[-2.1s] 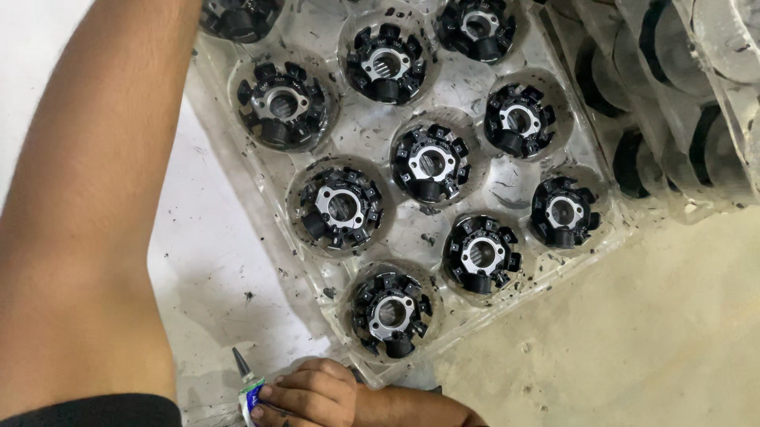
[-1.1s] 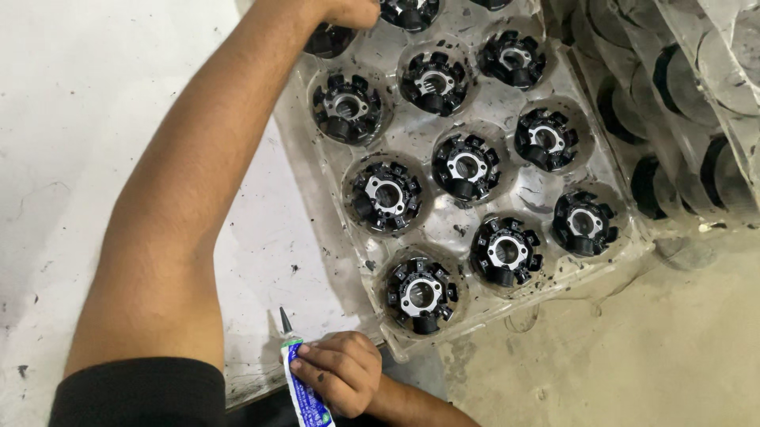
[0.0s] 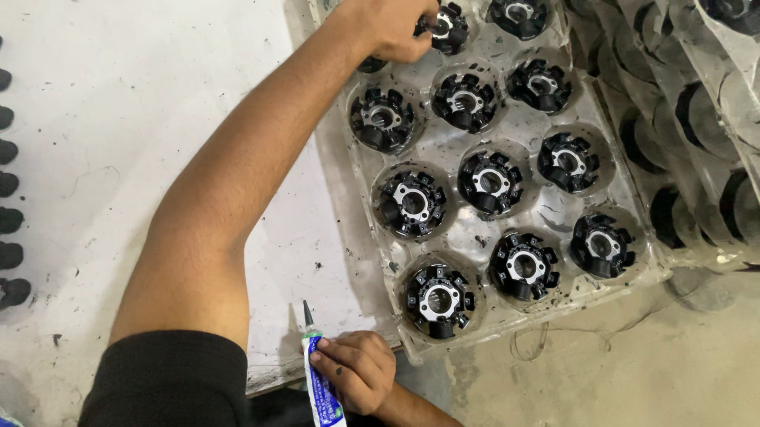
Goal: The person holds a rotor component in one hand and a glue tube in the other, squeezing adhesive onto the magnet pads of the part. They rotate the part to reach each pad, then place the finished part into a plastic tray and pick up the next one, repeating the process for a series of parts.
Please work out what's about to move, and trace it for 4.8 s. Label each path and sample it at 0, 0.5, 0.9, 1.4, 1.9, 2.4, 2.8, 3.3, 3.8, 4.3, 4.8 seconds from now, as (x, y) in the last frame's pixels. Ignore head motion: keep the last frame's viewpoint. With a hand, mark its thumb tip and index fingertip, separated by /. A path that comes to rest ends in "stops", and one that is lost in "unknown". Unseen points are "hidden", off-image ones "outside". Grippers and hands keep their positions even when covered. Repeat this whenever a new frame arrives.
blue and white glue tube: (322, 381) (324, 382) (327, 371) (342, 359) (369, 329) (366, 334) (376, 335) (378, 328) (366, 329) (373, 330) (373, 349)
black rotor with silver hub: (443, 27) (426, 74) (400, 145) (153, 374) (145, 394) (150, 417) outside outside (181, 424) (196, 414) (204, 409)
right hand: (313, 362)/(316, 351) (314, 354)/(317, 347) (320, 345)/(322, 339) (329, 324)/(336, 327) (340, 317)/(347, 311) (359, 329)/(346, 327) (358, 329)/(355, 328) (363, 326)/(361, 318) (389, 324)/(361, 313) (408, 316)/(366, 311) (367, 327)/(351, 330)

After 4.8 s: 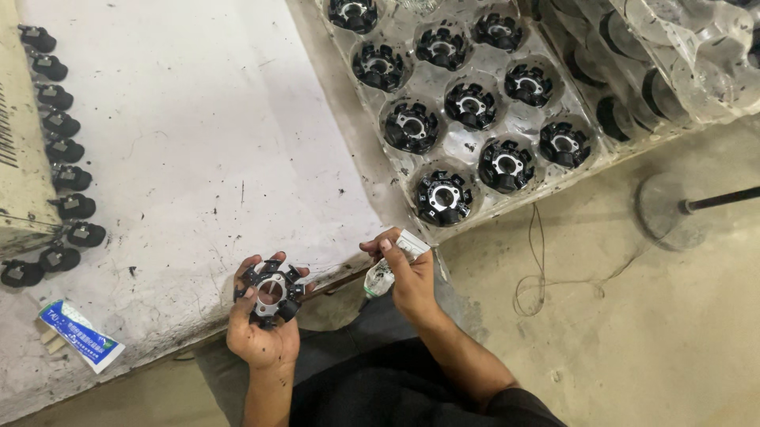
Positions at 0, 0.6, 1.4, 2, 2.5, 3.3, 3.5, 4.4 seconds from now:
blue and white glue tube: (394, 260) (384, 258) (380, 268) (381, 256) (381, 262) (386, 256) (390, 255) (414, 264)
black rotor with silver hub: (271, 292) (268, 298) (270, 302) (270, 297) (272, 296) (279, 292) (281, 289) (295, 266)
left hand: (247, 291)/(255, 255) (247, 300)/(254, 260) (249, 302)/(257, 263) (249, 297)/(256, 259) (251, 295)/(258, 257) (259, 293)/(263, 256) (264, 289)/(266, 254) (257, 266)/(288, 234)
right hand: (386, 242)/(374, 248) (381, 254)/(366, 246) (364, 267)/(366, 262) (373, 250)/(369, 240) (365, 260)/(364, 255) (362, 259)/(370, 238) (367, 256)/(376, 240) (388, 268)/(402, 245)

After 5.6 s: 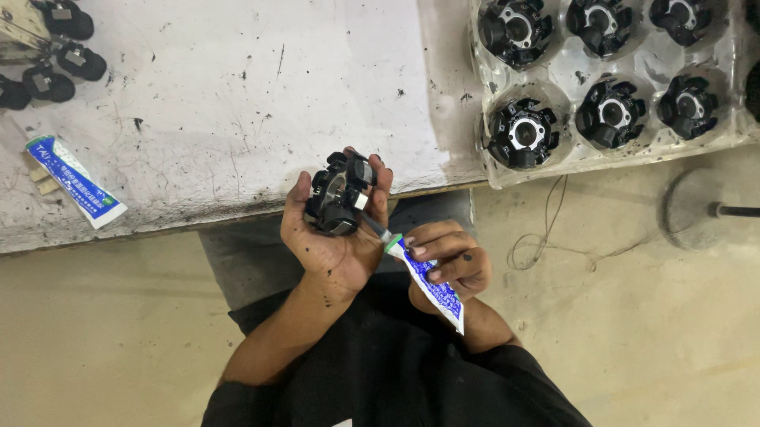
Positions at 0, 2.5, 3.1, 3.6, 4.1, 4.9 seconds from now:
blue and white glue tube: (429, 280) (366, 222) (360, 214) (374, 193) (388, 180) (414, 167)
black rotor with silver hub: (340, 193) hidden hidden hidden hidden outside
black rotor with silver hub: outside outside outside outside (415, 92) (289, 167)
right hand: (422, 280)/(431, 273) (365, 221)/(364, 212) (359, 204)/(362, 201) (364, 182)/(377, 178) (384, 169)/(393, 164) (412, 138)/(425, 147)

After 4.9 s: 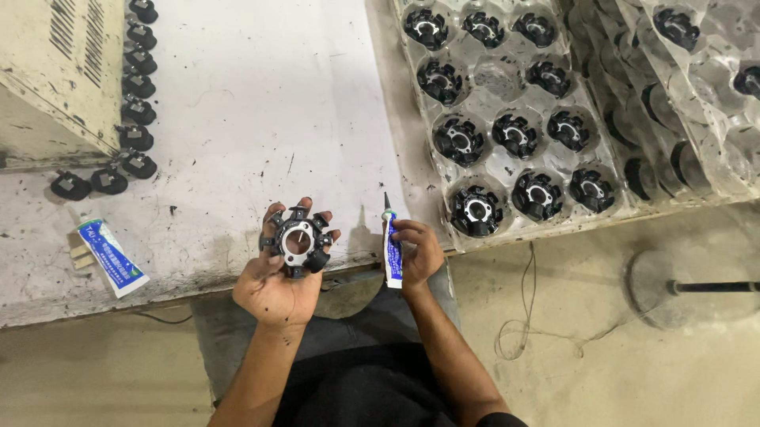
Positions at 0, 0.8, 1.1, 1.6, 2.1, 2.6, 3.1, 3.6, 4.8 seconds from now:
blue and white glue tube: (393, 249) (396, 257) (397, 265) (394, 273) (393, 268) (401, 274) (428, 306) (452, 349) (433, 371)
black rotor with silver hub: (297, 241) (308, 264) (310, 266) (287, 264) (292, 257) (311, 258) (324, 265) (345, 272) (346, 280)
left hand: (269, 257)/(284, 201) (285, 259)/(300, 229) (288, 259)/(301, 231) (261, 263)/(270, 232) (264, 257)/(275, 225) (285, 257)/(297, 225) (289, 259)/(312, 228) (309, 260)/(338, 234) (315, 276)/(329, 246)
right hand: (390, 226)/(401, 232) (387, 229)/(401, 230) (381, 234)/(394, 235) (378, 243)/(386, 241) (377, 239)/(389, 241) (391, 239)/(405, 242) (391, 279)/(409, 283) (410, 328)/(447, 338) (388, 352)/(426, 360)

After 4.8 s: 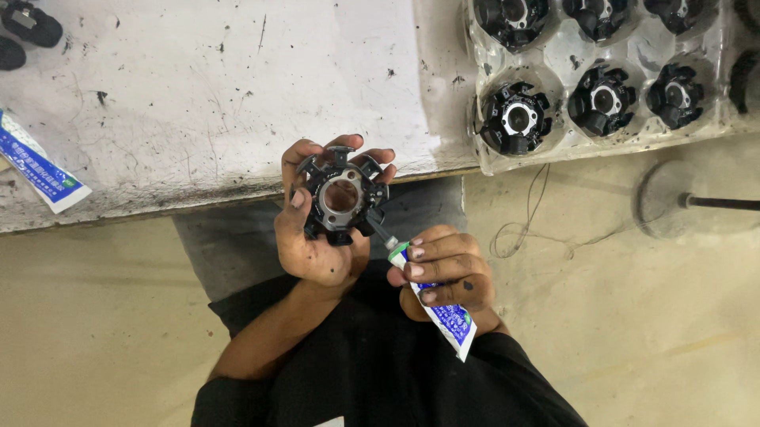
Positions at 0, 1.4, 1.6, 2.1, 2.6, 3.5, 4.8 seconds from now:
blue and white glue tube: (437, 301) (381, 195) (377, 196) (367, 196) (369, 192) (378, 199) (392, 194)
black rotor with silver hub: (341, 196) hidden outside stops
black rotor with silver hub: (512, 11) (512, 11) (512, 11) (512, 11) (512, 11) (512, 11) (449, 52)
right hand: (388, 276)/(431, 291) (355, 171)/(374, 169) (357, 164)/(373, 175) (346, 172)/(363, 177) (347, 171)/(363, 170) (350, 163)/(370, 179) (362, 173)/(389, 181)

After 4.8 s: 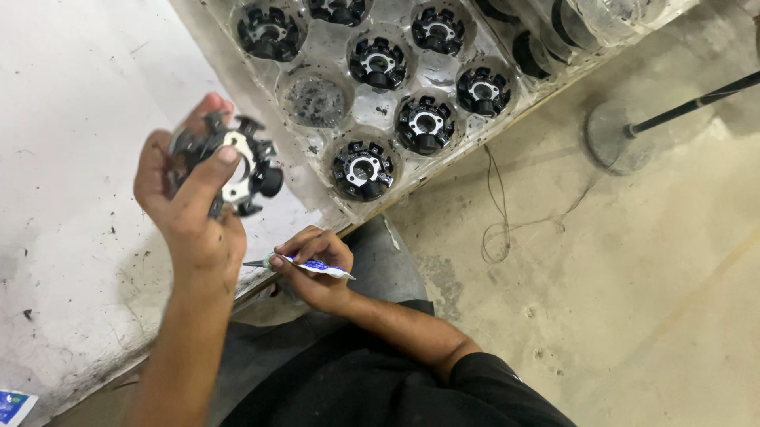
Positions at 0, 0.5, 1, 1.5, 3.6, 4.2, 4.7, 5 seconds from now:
blue and white glue tube: (311, 266) (339, 258) (384, 334) (375, 355) (425, 301) (420, 299) (438, 290) (408, 282)
black rotor with silver hub: (228, 166) (208, 273) (161, 333) (162, 336) (324, 111) (309, 97) stops
black rotor with silver hub: (362, 170) (362, 170) (362, 170) (362, 170) (362, 170) (362, 170) (337, 170) (188, 286)
left hand: (230, 157)/(202, 139) (146, 278)/(181, 232) (175, 331)/(193, 288) (187, 330)/(208, 294) (297, 104)/(294, 121) (342, 174)/(344, 169) (346, 215)/(328, 187) (208, 324)/(178, 254)
right hand: (278, 261)/(301, 257) (311, 260)/(331, 250) (342, 325)/(381, 316) (337, 352)/(373, 342) (390, 289)/(424, 292) (383, 289)/(417, 289) (406, 277)/(434, 269) (375, 273)/(397, 266)

